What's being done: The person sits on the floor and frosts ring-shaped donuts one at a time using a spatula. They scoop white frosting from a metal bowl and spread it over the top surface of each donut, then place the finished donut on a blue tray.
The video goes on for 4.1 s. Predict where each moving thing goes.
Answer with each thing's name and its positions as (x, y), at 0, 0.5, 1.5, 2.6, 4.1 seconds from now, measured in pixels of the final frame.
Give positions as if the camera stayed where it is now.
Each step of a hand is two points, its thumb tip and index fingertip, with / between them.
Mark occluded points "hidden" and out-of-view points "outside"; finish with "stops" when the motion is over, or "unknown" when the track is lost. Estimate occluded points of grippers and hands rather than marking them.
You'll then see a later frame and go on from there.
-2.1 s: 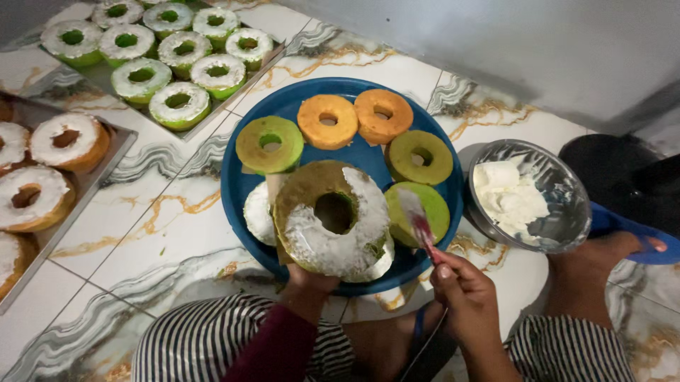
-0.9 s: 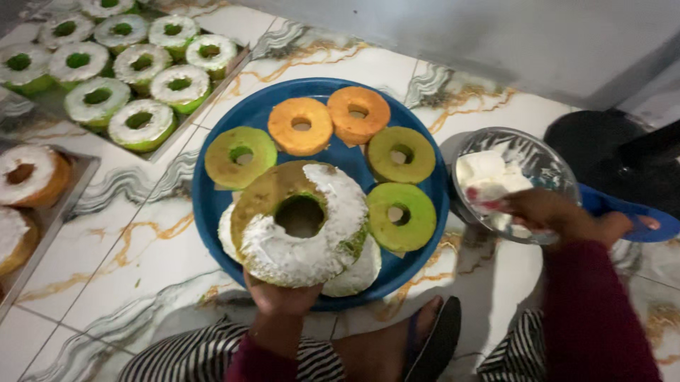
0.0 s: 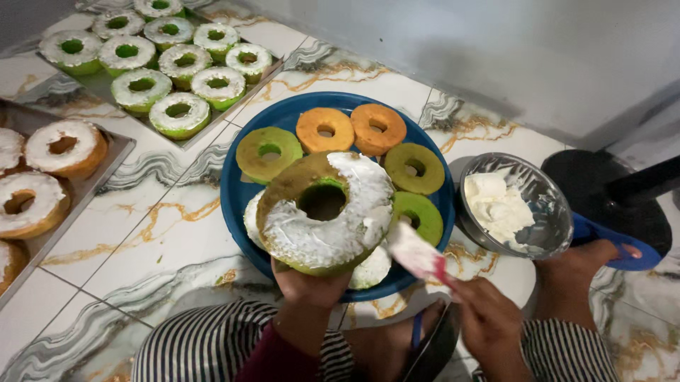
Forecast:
green ring donut with browned top and white frosting: (324, 211) (326, 218) (320, 211) (353, 228) (366, 236)
red-handled spatula: (437, 271) (417, 247) (412, 247) (401, 208) (397, 231)
left hand: (279, 229)/(313, 199) (285, 230)/(320, 203) (253, 232)/(294, 195) (287, 234)/(329, 207) (301, 230)/(349, 214)
right hand: (456, 296)/(450, 279) (434, 269)/(433, 257) (438, 276)/(426, 262) (421, 250)/(414, 232) (419, 273)/(414, 260)

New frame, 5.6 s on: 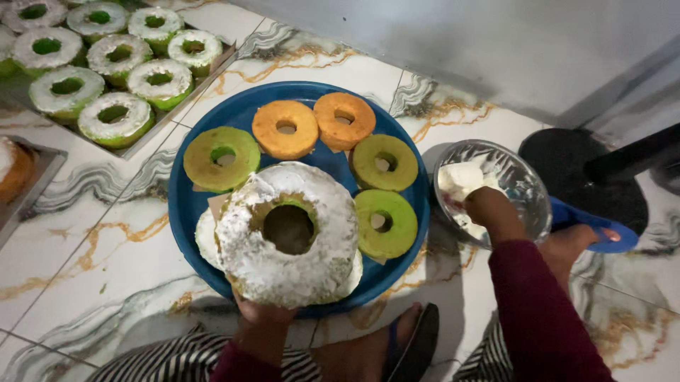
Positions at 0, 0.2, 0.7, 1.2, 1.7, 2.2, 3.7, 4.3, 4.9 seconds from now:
green ring donut with browned top and white frosting: (288, 232) (287, 230) (319, 220) (335, 223) (339, 223) (341, 224) (319, 217) (317, 216) (328, 221)
red-handled spatula: (459, 198) (468, 210) (477, 218) (364, 219) (359, 214) (369, 223) (377, 256) (362, 248) (363, 218)
left hand: (233, 252)/(266, 221) (229, 253)/(260, 221) (254, 241)/(291, 213) (272, 234)/(312, 207) (278, 236)/(315, 210) (275, 236)/(314, 209) (253, 235)/(288, 203) (253, 235)/(285, 203) (264, 240)/(300, 207)
right hand: (457, 201)/(463, 208) (461, 201)/(459, 209) (495, 244)/(481, 227) (385, 258)/(377, 244) (385, 249)/(382, 241) (394, 252)/(390, 244) (402, 287)/(400, 272) (380, 273)/(379, 268) (380, 245)/(378, 238)

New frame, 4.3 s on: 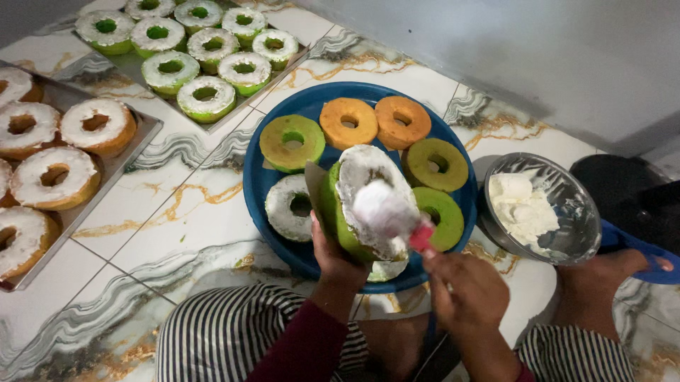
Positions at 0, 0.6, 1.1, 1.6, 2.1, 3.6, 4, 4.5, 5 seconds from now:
green ring donut with browned top and white frosting: (370, 204) (379, 210) (381, 211) (370, 207) (382, 229) (371, 208) (376, 211) (377, 209) (359, 200)
red-handled spatula: (415, 232) (420, 206) (431, 187) (436, 200) (483, 251) (408, 249) (427, 259) (437, 238) (416, 264)
left hand: (311, 213)/(342, 188) (320, 219)/(354, 194) (320, 219)/(351, 196) (308, 211)/(344, 189) (315, 211)/(355, 198) (310, 217)/(338, 192) (310, 214)/(346, 192) (314, 212)/(347, 192) (297, 205)/(332, 177)
right hand: (429, 258)/(430, 252) (432, 233)/(433, 225) (439, 224)/(438, 217) (456, 233)/(455, 221) (521, 249)/(497, 235) (428, 273)/(420, 258) (455, 274)/(438, 259) (459, 264)/(451, 246) (453, 290)/(448, 274)

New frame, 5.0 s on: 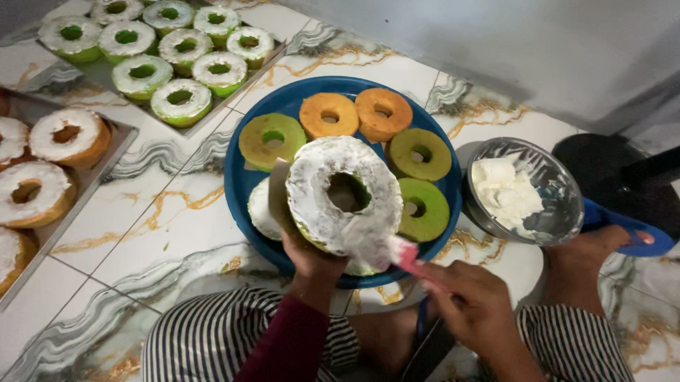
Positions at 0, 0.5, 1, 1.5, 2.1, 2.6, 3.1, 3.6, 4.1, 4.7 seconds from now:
green ring donut with browned top and white frosting: (343, 195) (338, 200) (295, 186) (348, 198) (381, 213) (374, 228) (363, 184) (361, 154) (352, 158) (352, 158)
red-handled spatula: (404, 256) (425, 268) (514, 204) (509, 227) stops
left hand: (280, 206)/(314, 175) (281, 210)/(311, 181) (241, 208)/(276, 173) (288, 211)/(321, 184) (317, 212)/(348, 199) (326, 214)/(355, 206) (321, 181)/(340, 163) (319, 128)/(336, 135) (298, 142)/(287, 135) (264, 208)/(279, 211)
right hand: (441, 279)/(435, 264) (449, 282)/(443, 264) (520, 217)/(517, 212) (447, 190)/(416, 172) (462, 210)/(415, 184) (452, 197)/(390, 187) (434, 187)/(404, 177) (411, 141)/(389, 142) (452, 161)/(438, 155) (448, 213)/(438, 214)

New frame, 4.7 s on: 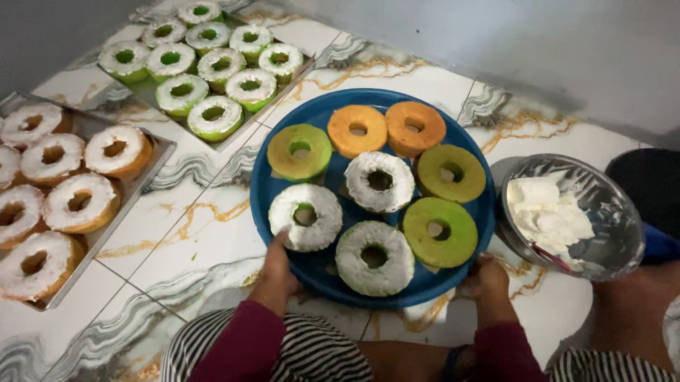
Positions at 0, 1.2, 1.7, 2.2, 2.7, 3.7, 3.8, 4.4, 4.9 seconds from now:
bright green ring donut: (440, 231) (399, 239) (412, 240) (418, 241) (381, 271) (405, 252) (413, 243) (367, 229) (268, 147)
round blue tray: (373, 197) (367, 183) stops
left hand: (287, 220)/(303, 223) (322, 240)/(310, 225) (365, 254)/(367, 261) (387, 248)/(395, 250) (387, 272)/(400, 276) (358, 231)/(392, 224) (359, 233)/(394, 225) (286, 224)/(341, 192) (164, 180)/(223, 118)
right hand: (480, 232)/(468, 233) (363, 267)/(381, 213) (406, 238)/(415, 202) (413, 245)/(423, 206) (386, 326)/(386, 256) (456, 242)/(432, 232) (464, 239)/(442, 226) (578, 231)/(538, 203) (607, 134)/(530, 128)

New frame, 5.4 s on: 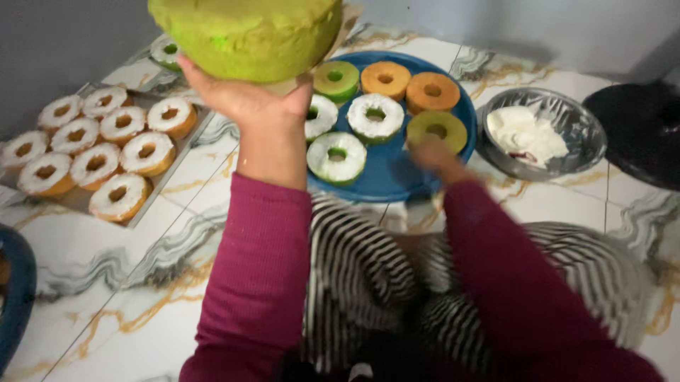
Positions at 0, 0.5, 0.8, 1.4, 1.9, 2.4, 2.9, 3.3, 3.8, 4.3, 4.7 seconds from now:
red-handled spatula: (523, 157) (523, 157) (519, 154) (513, 150) (513, 165) (533, 166) (530, 119) (405, 90) (436, 111) (414, 111) (436, 113)
bright green ring donut: (246, 30) (301, 88) (318, 107) (343, 116) (340, 122) (349, 126) (357, 124) (353, 118) (343, 110) (355, 118) (363, 121)
round blue tray: (370, 125) (372, 121) (372, 103) stops
left hand: (180, 58)/outside (287, 103)/(271, 82) (286, 116)/(292, 94) (306, 104)/(329, 87) (299, 117)/(319, 97) (300, 125)/(328, 106) (306, 130)/(338, 109) (303, 130)/(338, 103) (291, 122)/(323, 96) (304, 124)/(335, 104) (309, 123)/(345, 103)
right hand: (393, 141)/(398, 148) (363, 221)/(366, 225) (470, 180)/(475, 173) (517, 166)/(526, 171) (517, 184)/(515, 183) (549, 184)/(542, 184) (550, 143)/(532, 144) (428, 158)/(420, 143) (464, 160)/(456, 147) (446, 158)/(427, 159) (465, 157)/(459, 140)

